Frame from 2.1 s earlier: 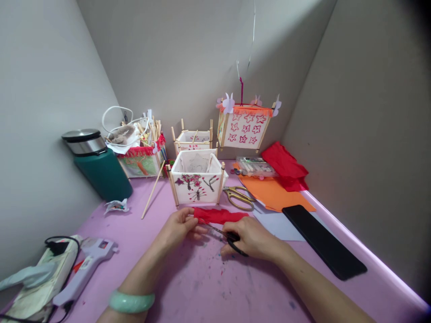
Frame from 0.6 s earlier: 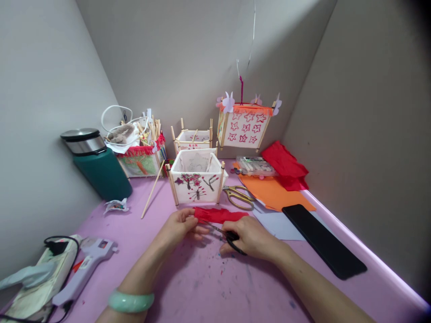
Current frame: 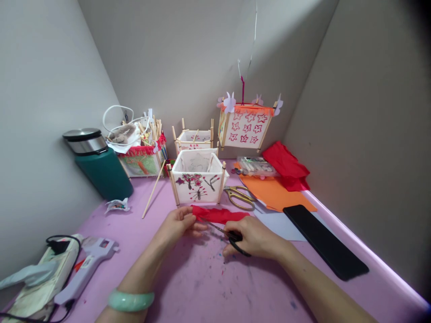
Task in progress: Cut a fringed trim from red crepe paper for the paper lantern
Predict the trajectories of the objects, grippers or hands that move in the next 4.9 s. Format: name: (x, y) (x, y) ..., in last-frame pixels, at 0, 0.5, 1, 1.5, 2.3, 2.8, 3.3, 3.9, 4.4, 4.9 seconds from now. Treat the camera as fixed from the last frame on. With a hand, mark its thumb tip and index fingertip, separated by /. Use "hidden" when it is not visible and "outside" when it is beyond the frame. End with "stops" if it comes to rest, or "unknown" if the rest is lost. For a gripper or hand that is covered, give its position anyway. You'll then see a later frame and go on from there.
right hand: (224, 257)/(232, 241) (223, 258)/(231, 243) (223, 258)/(230, 242) (223, 260)/(232, 243) (223, 259)/(231, 244) (222, 258)/(233, 245) (222, 260)/(230, 244) (222, 259)/(231, 244) (222, 259)/(233, 244) (231, 269)/(234, 250)

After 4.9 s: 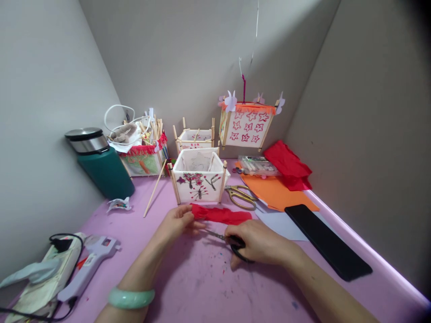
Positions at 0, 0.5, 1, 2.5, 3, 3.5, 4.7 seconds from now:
black-handled scissors: (230, 240) (234, 250) (249, 230) hidden hidden (248, 245) (248, 245)
red crepe paper fringe: (195, 212) (196, 218) (203, 229) (217, 234) (218, 238) (217, 227) (215, 236)
left hand: (203, 213)/(201, 211) (204, 209)/(196, 216) (210, 225)/(194, 227) (217, 232)/(212, 234) (216, 231)/(212, 233) (206, 214)/(199, 215) (216, 228)/(212, 237)
right hand: (233, 268)/(235, 249) (254, 266)/(232, 249) (258, 238)/(252, 231) (221, 231)/(221, 234) (225, 228)/(218, 233) (231, 223)/(233, 223) (223, 231)/(229, 235)

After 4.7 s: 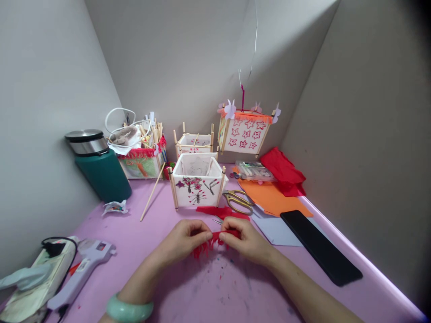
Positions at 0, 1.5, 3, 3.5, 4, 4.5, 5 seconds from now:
left hand: (214, 233)/(209, 242) (217, 240)/(210, 246) (215, 238)/(209, 242) (219, 240)/(215, 241) (216, 234)/(208, 242) stops
right hand: (221, 235)/(226, 240) (219, 239)/(222, 237) (217, 232)/(220, 238) (216, 235)/(220, 242) (218, 230)/(218, 234) (218, 234)/(222, 237) (216, 239)/(216, 231)

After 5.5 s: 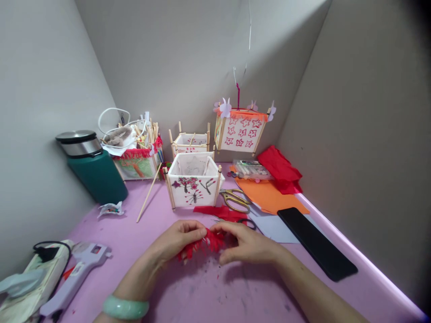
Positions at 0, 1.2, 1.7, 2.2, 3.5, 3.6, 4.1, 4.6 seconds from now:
red crepe paper fringe: (206, 240) (205, 236) (206, 241) (208, 239) (203, 251) (203, 252) (201, 245) (213, 242)
left hand: (210, 230)/(205, 239) (198, 227)/(190, 238) (186, 224)/(183, 229) (201, 240)/(193, 240) (181, 251)/(183, 252) (181, 252)/(184, 254) (186, 234)/(190, 236) (200, 248)/(206, 250)
right hand: (218, 261)/(210, 237) (223, 228)/(227, 233) (223, 231)/(220, 229) (222, 233)/(218, 231) (224, 234)/(224, 233) (224, 236)/(225, 238) (222, 231)/(218, 233) (231, 233)/(223, 242)

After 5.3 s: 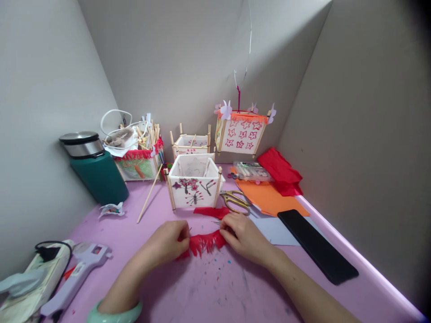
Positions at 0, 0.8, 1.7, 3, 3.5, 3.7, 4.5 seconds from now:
plum blossom paper lantern frame: (194, 183) (194, 183) (194, 183) (194, 183) (191, 182) (183, 176) (180, 180)
white paper lantern panel: hidden hidden hidden hidden (208, 166) (223, 173) (234, 206)
left hand: (183, 241)/(185, 243) (182, 230)/(185, 233) (190, 236)/(189, 243) (165, 195)/(157, 187) (218, 182)/(217, 179) (208, 182)/(205, 179) (192, 191)/(192, 191)
right hand: (225, 230)/(223, 234) (220, 238)/(219, 241) (229, 239)/(222, 246) (230, 186)/(226, 184) (213, 170)/(213, 171) (231, 166)/(229, 169) (211, 166)/(208, 168)

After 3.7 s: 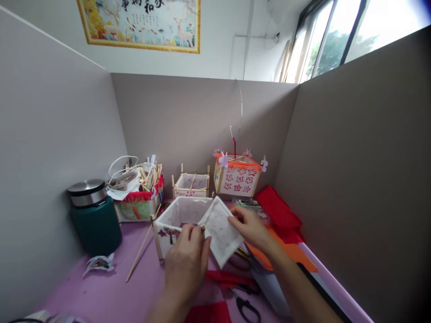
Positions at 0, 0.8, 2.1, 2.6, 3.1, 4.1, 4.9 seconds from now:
plum blossom paper lantern frame: (182, 226) (179, 227) (184, 235) (184, 236) (183, 235) (183, 236) (179, 241)
white paper lantern panel: (222, 231) (233, 274) stops
long wooden stick: (141, 247) (141, 247) (141, 247) (141, 247) (149, 221) (158, 225) (159, 230)
left hand: (207, 238)/(204, 233) (190, 252)/(191, 250) (166, 287)/(174, 283) (163, 267)/(169, 262) (147, 239)/(148, 237) (160, 239)/(160, 246) (156, 248)/(156, 240)
right hand: (230, 217)/(228, 219) (210, 211)/(207, 212) (181, 197)/(181, 195) (185, 196)/(186, 193) (183, 191)/(186, 188) (182, 199)/(186, 197) (190, 208)/(192, 192)

